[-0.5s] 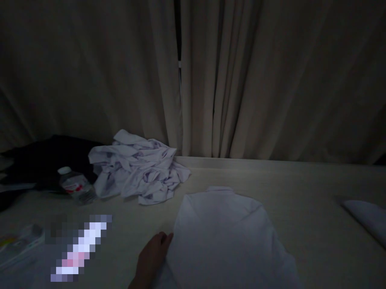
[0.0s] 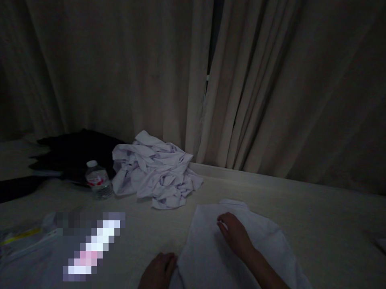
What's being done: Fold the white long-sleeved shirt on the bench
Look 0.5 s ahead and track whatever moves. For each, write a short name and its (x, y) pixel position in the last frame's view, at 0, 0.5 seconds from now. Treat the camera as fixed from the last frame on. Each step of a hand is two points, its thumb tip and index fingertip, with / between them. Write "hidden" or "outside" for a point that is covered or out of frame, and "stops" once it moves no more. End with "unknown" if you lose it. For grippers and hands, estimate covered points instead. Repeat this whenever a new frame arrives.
white long-sleeved shirt: (235, 250) (229, 242)
right hand: (221, 223)/(218, 222) (200, 207)/(198, 207)

